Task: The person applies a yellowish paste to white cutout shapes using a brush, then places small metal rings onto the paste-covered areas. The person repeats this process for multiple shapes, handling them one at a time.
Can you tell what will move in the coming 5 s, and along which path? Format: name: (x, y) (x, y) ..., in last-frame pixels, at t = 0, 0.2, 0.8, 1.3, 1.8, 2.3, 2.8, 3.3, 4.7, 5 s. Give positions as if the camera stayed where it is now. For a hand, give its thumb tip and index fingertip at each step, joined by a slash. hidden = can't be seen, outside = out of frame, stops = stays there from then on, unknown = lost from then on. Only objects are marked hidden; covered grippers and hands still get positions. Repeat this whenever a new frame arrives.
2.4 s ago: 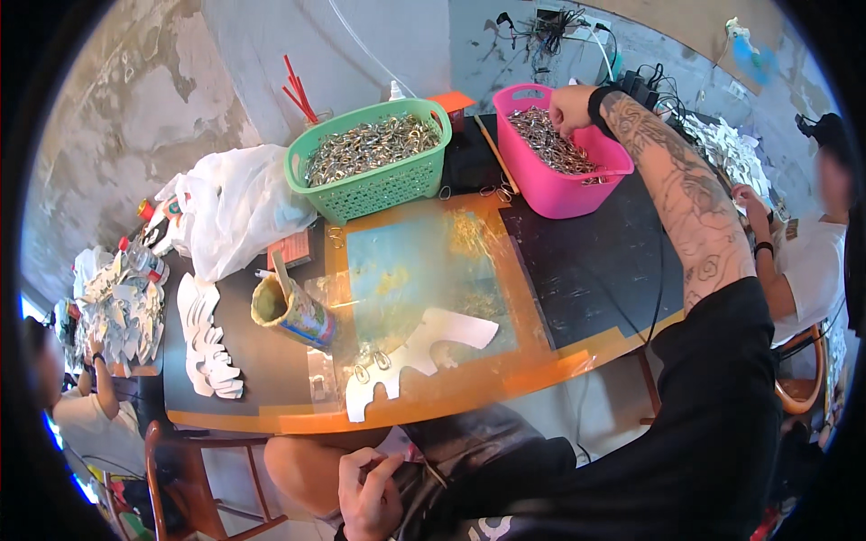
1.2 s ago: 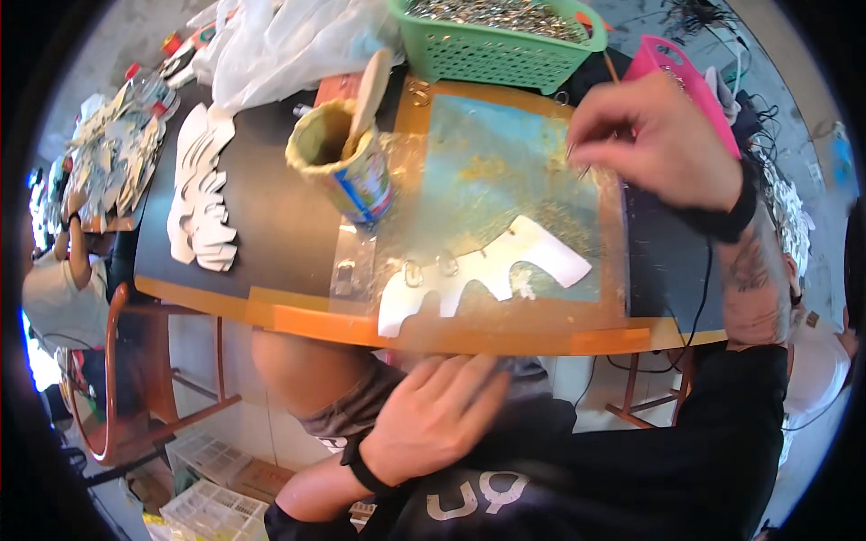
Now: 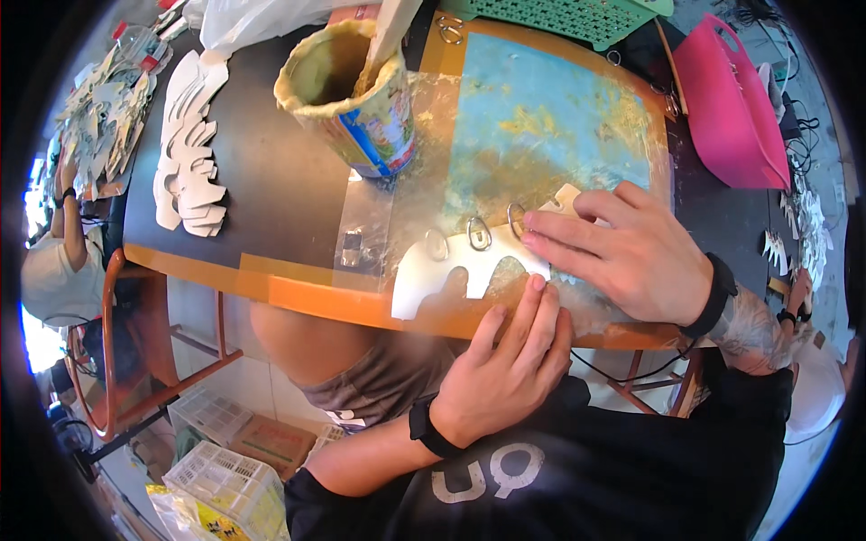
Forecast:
white cutout shape: (498, 252) (498, 252) (498, 252) (498, 252) (498, 252) (498, 252) (498, 252) (523, 244) (762, 244) (760, 227)
small metal ring: hidden hidden hidden hidden (571, 203) (557, 199) (552, 201) (553, 198) hidden hidden
left hand: (554, 359)/(556, 317) (545, 359)/(551, 313) (493, 366)/(510, 348) (481, 372)/(499, 353) (468, 392)/(489, 376) (469, 384)/(481, 367) (470, 385)/(483, 367) (436, 382)/(449, 371) (239, 393)/(234, 391) (158, 311)/(156, 295)
right hand: (579, 268)/(539, 236) (573, 272)/(542, 238) (730, 107)/(734, 108) (735, 75)/(745, 71) (573, 202)/(570, 188) (615, 224)/(580, 199) (614, 241)/(579, 215) (610, 242)/(628, 223) (785, 224)/(783, 211) (777, 219)/(777, 206)

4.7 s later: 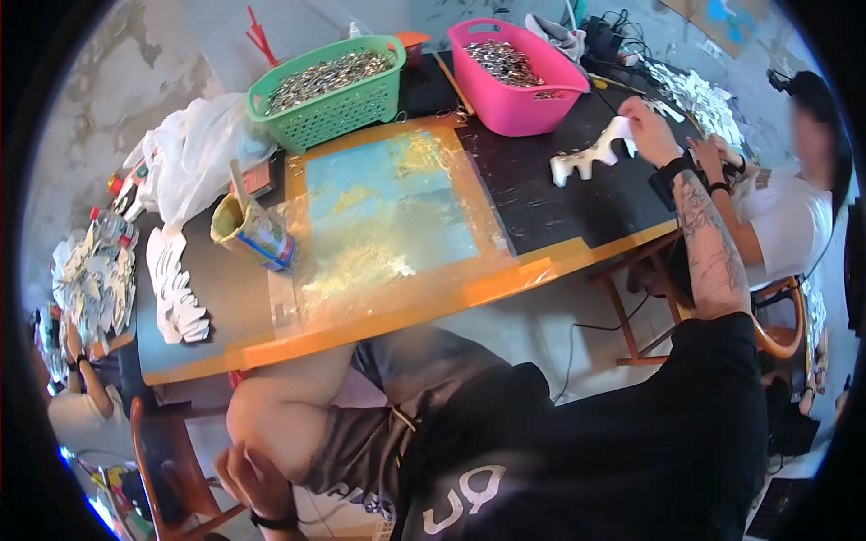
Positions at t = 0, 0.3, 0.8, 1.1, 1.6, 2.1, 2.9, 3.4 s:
white cutout shape: (598, 150) (583, 137) stops
white cutout shape: hidden hidden hidden (154, 306) (175, 320) (360, 285) (360, 294) (360, 294)
can of yellowish paste: (253, 233) (253, 233) (253, 233) (253, 233) (253, 233) (253, 233) (273, 242) (268, 255)
wooden-handled brush: (238, 187) (238, 187) (238, 187) (238, 187) (238, 187) (238, 187) (257, 140) (254, 206)
left hand: (243, 450)/(237, 443) (176, 402)/(173, 388) (174, 326)/(162, 328) (148, 327)/(140, 332) (143, 364)/(129, 345) (290, 321)/(264, 300) (295, 270)/(253, 236) (283, 272)/(242, 244)
right hand: (632, 119)/(622, 111) (629, 122)/(625, 113) (603, 204)/(601, 186) (603, 206)/(602, 187) (518, 248)/(508, 200) (408, 242)/(391, 220) (279, 97)/(264, 99) (266, 227)/(244, 197)

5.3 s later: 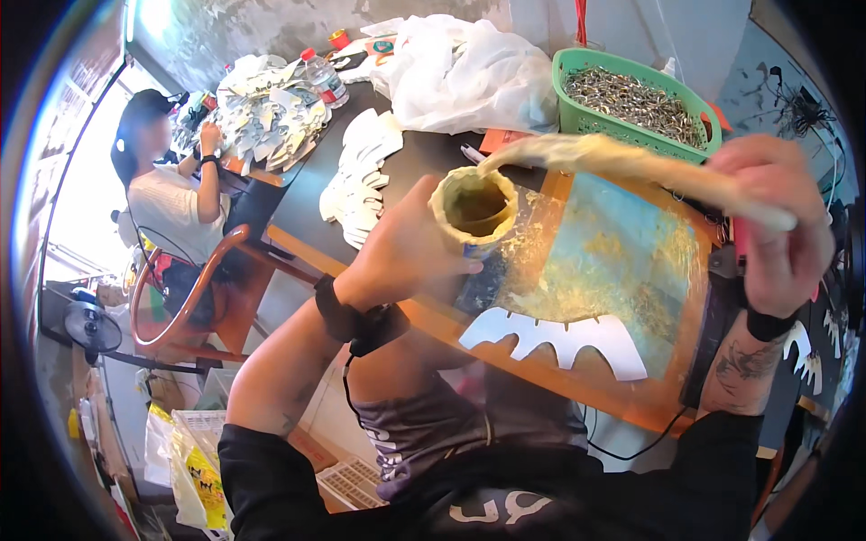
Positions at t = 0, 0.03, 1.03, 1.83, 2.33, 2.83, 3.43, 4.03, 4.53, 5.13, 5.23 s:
can of yellowish paste: (475, 216) (477, 217) (471, 193) (477, 206) stops
wooden-handled brush: (636, 166) (627, 178) (709, 165) (546, 330) (528, 326) (542, 325) (536, 319) (532, 329) (568, 329) (559, 328) (580, 331)
left hand: (473, 271)/(462, 188) (477, 272)/(466, 188) (474, 243)/(446, 181) (543, 432)/(544, 366) (544, 440)/(550, 375) unknown
right hand: (756, 218)/(738, 167) (735, 228)/(718, 179) (792, 117)/(764, 98) (584, 322)/(588, 318) (564, 319)/(573, 322) (582, 315)/(582, 321) (569, 314)/(570, 317) (562, 326)/(566, 330) (601, 319)/(602, 324) (593, 317)/(597, 321) (613, 316)/(615, 321)

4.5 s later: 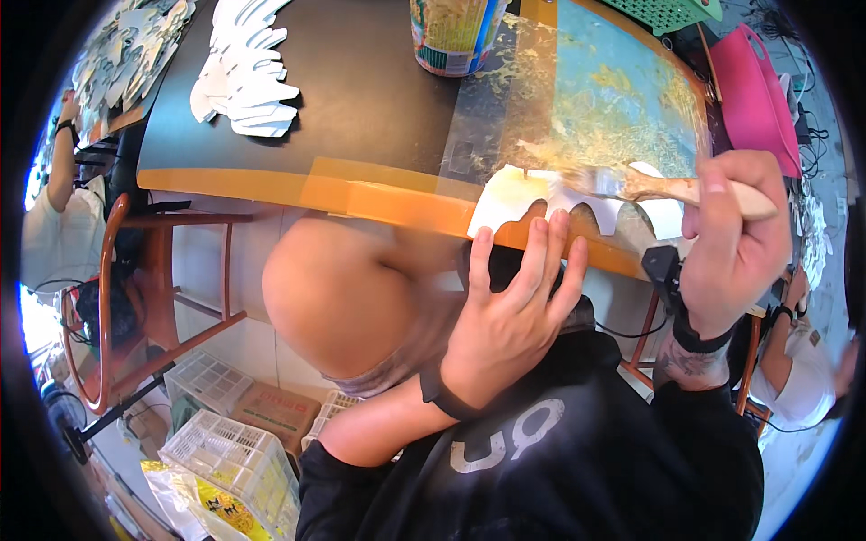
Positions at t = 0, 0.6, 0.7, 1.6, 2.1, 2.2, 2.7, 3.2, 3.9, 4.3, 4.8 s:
wooden-handled brush: (656, 188) (632, 186) (662, 190) (625, 191) (648, 199) (694, 193) (733, 163) outside outside (745, 55) (823, 195)
left hand: (559, 303)/(570, 244) (554, 304)/(565, 248) (555, 306)/(566, 248) (561, 306)/(555, 256) (561, 309)/(552, 262) (563, 309)/(553, 263) (557, 308)/(554, 261) (562, 299)/(554, 260) (560, 305)/(557, 257) (555, 305)/(556, 255) (557, 314)/(563, 262)
right hand: (693, 174)/(690, 181) (669, 170)/(672, 175) (697, 171)/(695, 177) (657, 178)/(654, 182) (688, 183)/(688, 186) (730, 178)/(728, 178) (779, 152)/(768, 140) outside unknown

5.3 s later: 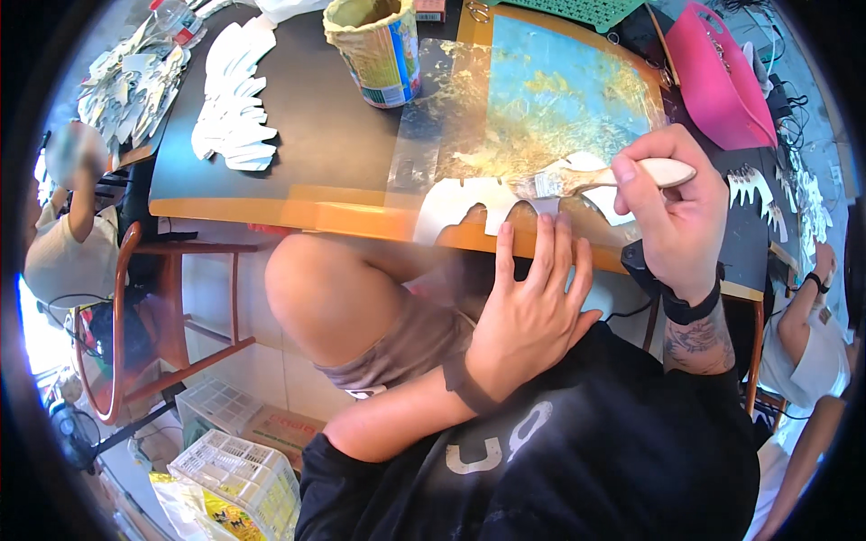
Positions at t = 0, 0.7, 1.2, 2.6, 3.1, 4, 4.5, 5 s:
wooden-handled brush: (598, 177) (645, 179) (615, 176) (600, 180) (627, 157) (674, 148) (682, 176) (723, 148)
left hand: (594, 314)/(579, 245) (591, 315)/(585, 249) (583, 311)/(576, 246) (578, 308)/(574, 248) (587, 303)/(584, 240) (587, 293)/(595, 227) (586, 289)/(598, 226) (588, 298)/(602, 228)
right hand: (620, 163)/(625, 163) (662, 174)/(669, 170) (634, 166)/(640, 163) (622, 164)/(627, 159) (651, 141)/(655, 142) (686, 139)/(692, 136) (688, 207)/(692, 183) (754, 178)/(752, 148)

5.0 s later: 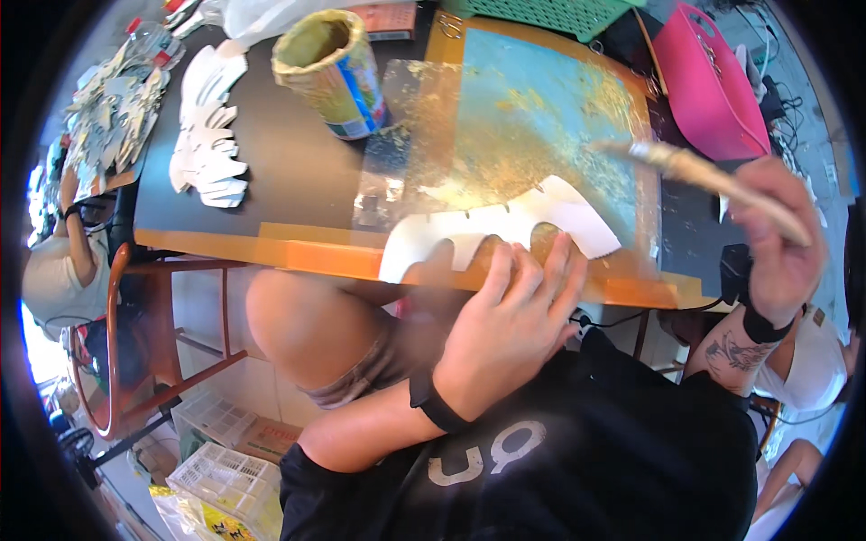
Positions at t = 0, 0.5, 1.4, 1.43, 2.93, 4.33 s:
can of yellowish paste: (332, 76) (337, 80) (398, 122) (396, 123) (340, 73) (340, 73)
wooden-handled brush: (710, 177) (681, 12) (468, 110) (467, 110) (500, 10) (656, 155)
left hand: (565, 327)/(578, 258) (350, 120)/(306, 64) (394, 150)/(363, 73) (395, 149)/(363, 72) (275, 166)/(239, 137) (606, 336)/(600, 276)
right hand: (744, 210)/(744, 176) (775, 60)/(752, 14) (452, 128)/(473, 94) (455, 128)/(474, 93) (541, 10)/(530, 4) (690, 137)/(680, 133)

